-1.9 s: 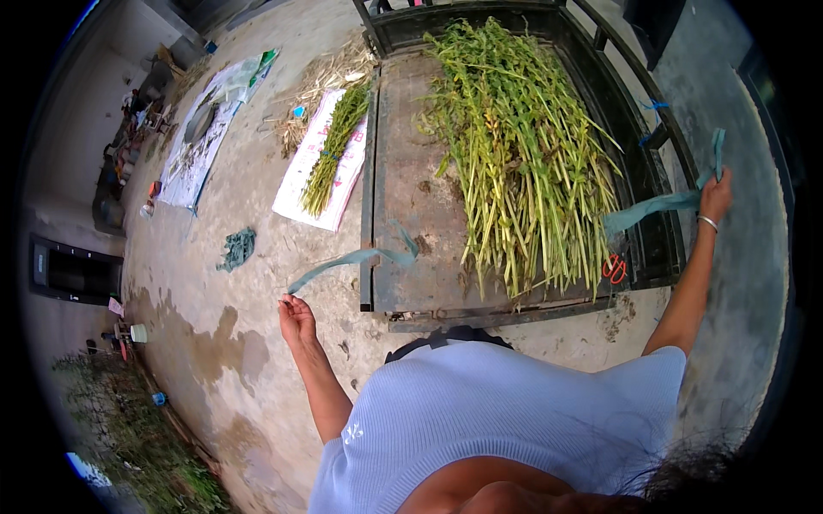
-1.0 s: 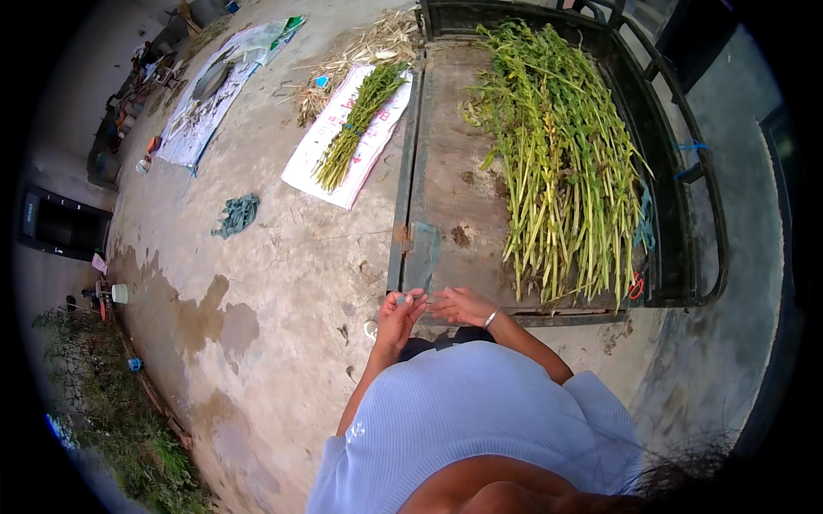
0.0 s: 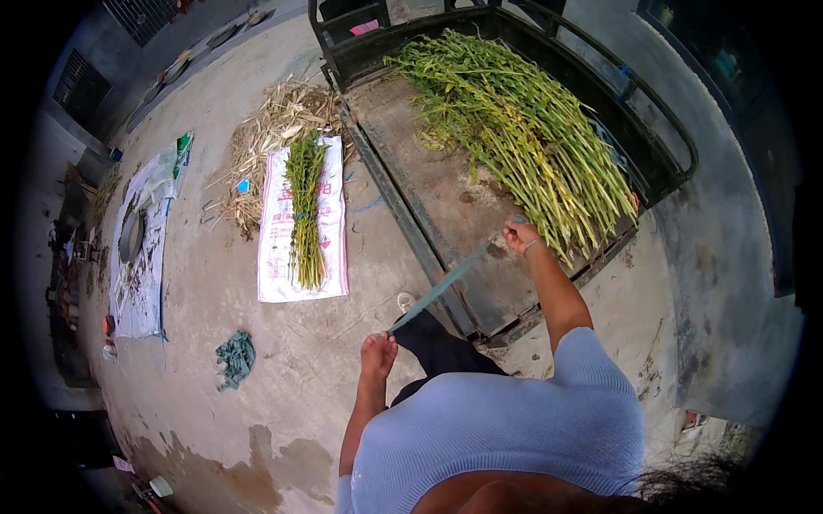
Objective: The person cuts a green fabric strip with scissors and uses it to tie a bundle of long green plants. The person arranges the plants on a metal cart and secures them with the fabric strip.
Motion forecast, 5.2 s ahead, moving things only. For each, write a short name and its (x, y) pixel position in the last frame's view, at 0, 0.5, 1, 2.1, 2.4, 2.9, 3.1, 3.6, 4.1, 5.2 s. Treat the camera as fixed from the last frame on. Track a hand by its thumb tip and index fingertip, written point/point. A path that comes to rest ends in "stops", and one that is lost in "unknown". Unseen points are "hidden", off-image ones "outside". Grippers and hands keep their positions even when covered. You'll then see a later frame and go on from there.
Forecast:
narrow green fabric strip: (447, 280) (438, 205) (440, 206) (453, 186) stops
thin green sesame stalk: hidden hidden hidden (427, 193) (434, 177) (441, 169) stops
yellow-podded sesame stalks: hidden (519, 131) (519, 131) (519, 131) (519, 131) (519, 131) (520, 147) (502, 160) (467, 157) (477, 174)
left hand: (383, 332)/(380, 336) (372, 240)/(374, 235) (378, 235)/(379, 227) (353, 208)/(355, 210) (352, 210)/(352, 213) (361, 208)/(362, 209) (367, 203)/(367, 205) (457, 179)/(462, 184) (484, 191)/(487, 198) (490, 178)/(491, 184)
right hand: (508, 221)/(506, 223) (498, 185)/(495, 185) (500, 208)/(500, 211) (459, 260)/(459, 262) (464, 238)/(464, 241) (530, 174)/(555, 166) (544, 184)/(555, 181) (515, 181)/(517, 185) (491, 163)/(485, 175) (543, 367)/(554, 377)

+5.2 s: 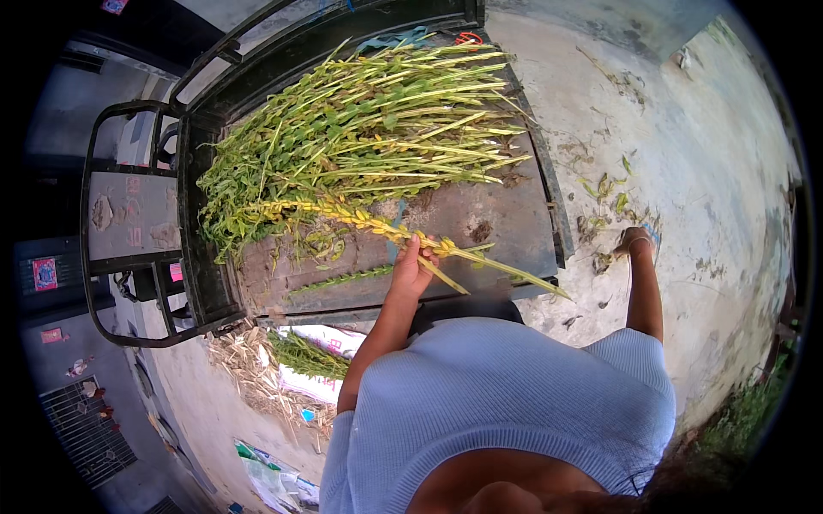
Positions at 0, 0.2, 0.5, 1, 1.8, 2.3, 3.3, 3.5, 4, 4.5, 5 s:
yellow-podded sesame stalks: (392, 231) (400, 229) (392, 208) (382, 226) (372, 242) (361, 272) (370, 269) (366, 263) stops
leafy green sesame stalk: hidden hidden hidden hidden hidden hidden (347, 108) (347, 108) (330, 121) (314, 191) (363, 249)
left hand: (413, 236)/(421, 236) (420, 229)/(426, 231) (431, 244)/(438, 237) (464, 248)/(469, 239) (338, 258)/(345, 215) (354, 265)/(349, 256) (382, 286)/(379, 285) (378, 294)/(377, 292) (365, 303)/(365, 301) (290, 234)/(308, 217) (281, 269)/(293, 265)
right hand: (610, 238)/(621, 228) (581, 263)/(582, 241) (527, 260)/(527, 265) (500, 261)/(500, 275) (514, 275)/(523, 280) (471, 256)/(481, 252) (472, 235)/(477, 224) (404, 185)/(405, 170) (395, 107)/(381, 89) (418, 203)/(413, 186) (413, 259)/(408, 240)

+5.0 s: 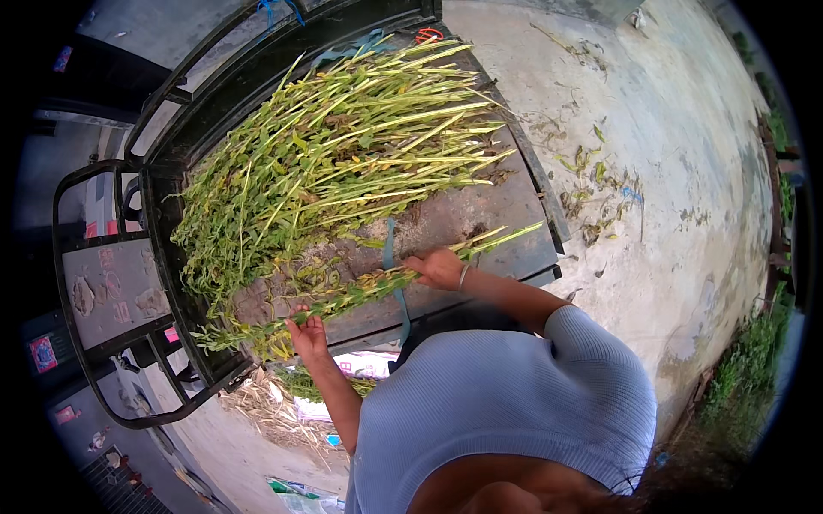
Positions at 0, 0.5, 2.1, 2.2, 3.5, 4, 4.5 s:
pair of green sesame stalks: hidden hidden (345, 188) (344, 192) (371, 261) (379, 270) (391, 268)
left hand: (285, 319)/(294, 311) (308, 330)/(314, 330) (380, 345)/(386, 340) (380, 346)/(386, 341) (274, 280)/(276, 282) (342, 269)/(349, 271) (321, 278)/(328, 278)
right hand: (419, 281)/(410, 263) (400, 287)/(395, 274) (357, 184)/(351, 175) (357, 190)/(351, 181) (494, 274)/(508, 274) (518, 285)/(530, 294) (544, 281)/(550, 281)

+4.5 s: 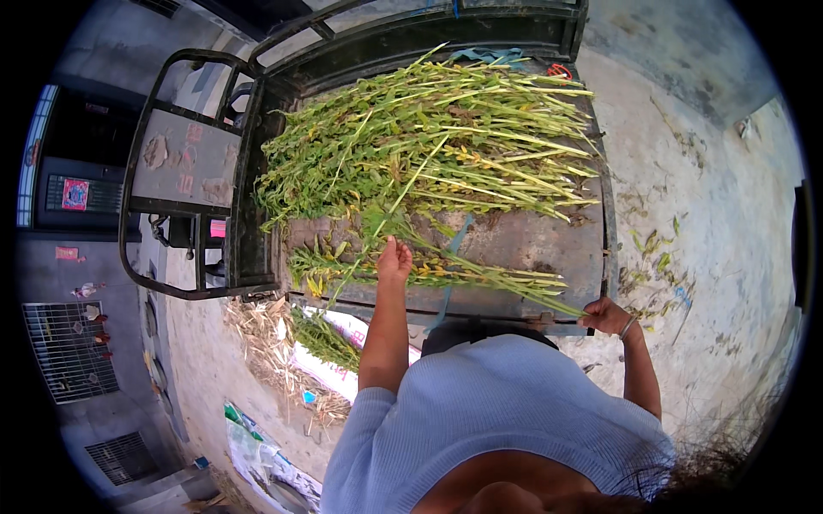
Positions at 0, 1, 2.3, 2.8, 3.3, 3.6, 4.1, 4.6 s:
pair of green sesame stalks: (450, 260) (434, 282) (434, 280) (411, 283) stops
bunch of green and brown sesame stalks: hidden hidden hidden hidden hidden (436, 98) (435, 93) (431, 124)
left hand: (387, 238)/(393, 241) (345, 291)/(365, 287) (393, 329)/(398, 329) (402, 338)/(405, 340) (399, 352)/(401, 351) (403, 347)/(405, 346) (406, 332)/(408, 331) (414, 330)/(416, 330)
right hand: (580, 323)/(585, 327) (560, 321)/(574, 320) (531, 293)/(537, 290) (523, 236)/(525, 224) (486, 93)/(482, 57) (492, 106)/(488, 74) (494, 116)/(491, 95) (490, 182)/(489, 154)

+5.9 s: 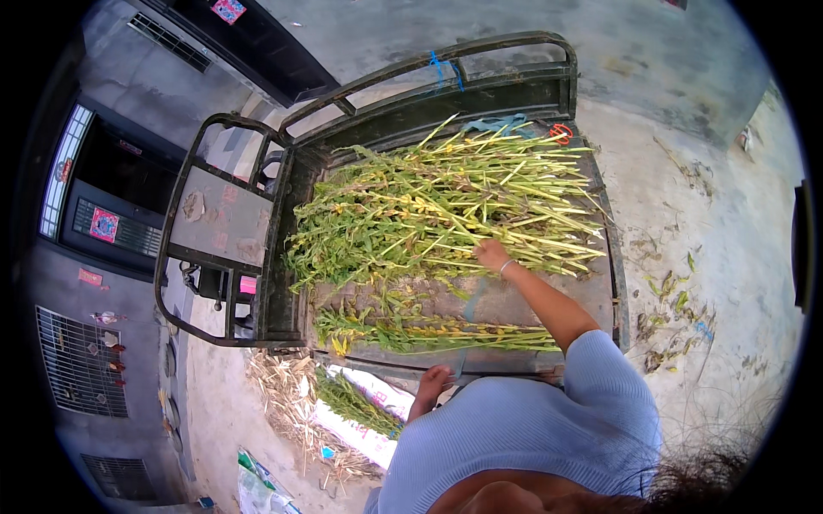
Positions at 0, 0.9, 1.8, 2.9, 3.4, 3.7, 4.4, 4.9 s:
bunch of green and brown sesame stalks: (431, 206) (436, 238) (429, 245) (415, 240) (431, 244) (431, 251) (424, 257) (429, 267)
left hand: (447, 366)/(450, 366) (470, 325)/(487, 330) (465, 339)/(481, 339) (449, 339)/(458, 348) (475, 329)/(490, 331) (476, 331)/(488, 335) (460, 338)/(464, 349) (470, 336)/(478, 340)
right hand: (477, 251)/(482, 250) (491, 290)/(493, 296) (452, 301)/(463, 306) (503, 217)/(505, 211) (504, 316)/(509, 314) (478, 356)/(482, 341) (502, 287)/(498, 270) (452, 298)/(453, 299)

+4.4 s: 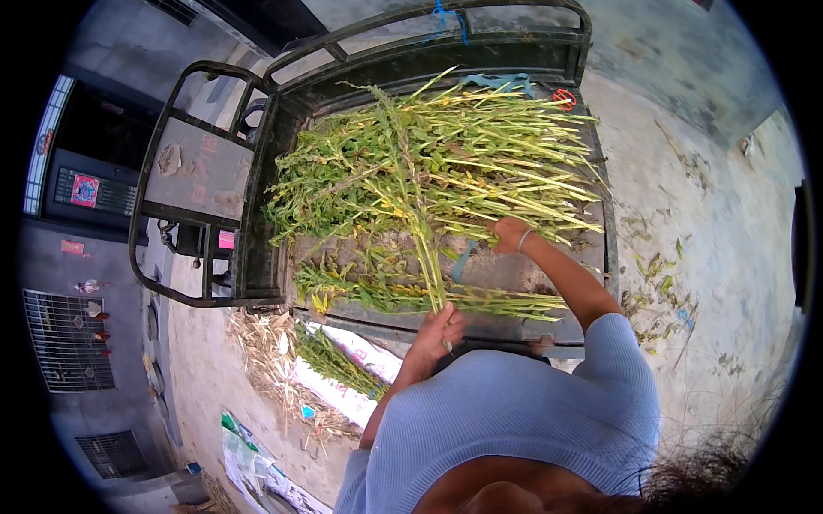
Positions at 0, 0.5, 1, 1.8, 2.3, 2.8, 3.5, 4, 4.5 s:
bunch of green and brown sesame stalks: (414, 212) (418, 224) (387, 219) (407, 247) (414, 245) (417, 231) (420, 234) (403, 271) (423, 295)
left hand: (449, 301)/(453, 313) (460, 300)/(469, 305) (415, 289)/(433, 295) (446, 312)/(460, 318) (450, 313)/(462, 316) (490, 306)/(492, 302) (364, 213)/(400, 196) (330, 255)/(350, 233) (337, 276)/(353, 264)
right hand: (492, 249)/(489, 231) (441, 258)/(441, 259) (422, 243)/(420, 246) (431, 229)/(421, 233) (578, 238)/(570, 241) (455, 280)/(457, 263) (513, 315)/(503, 295) (537, 315)/(524, 297) (513, 310)/(508, 301)

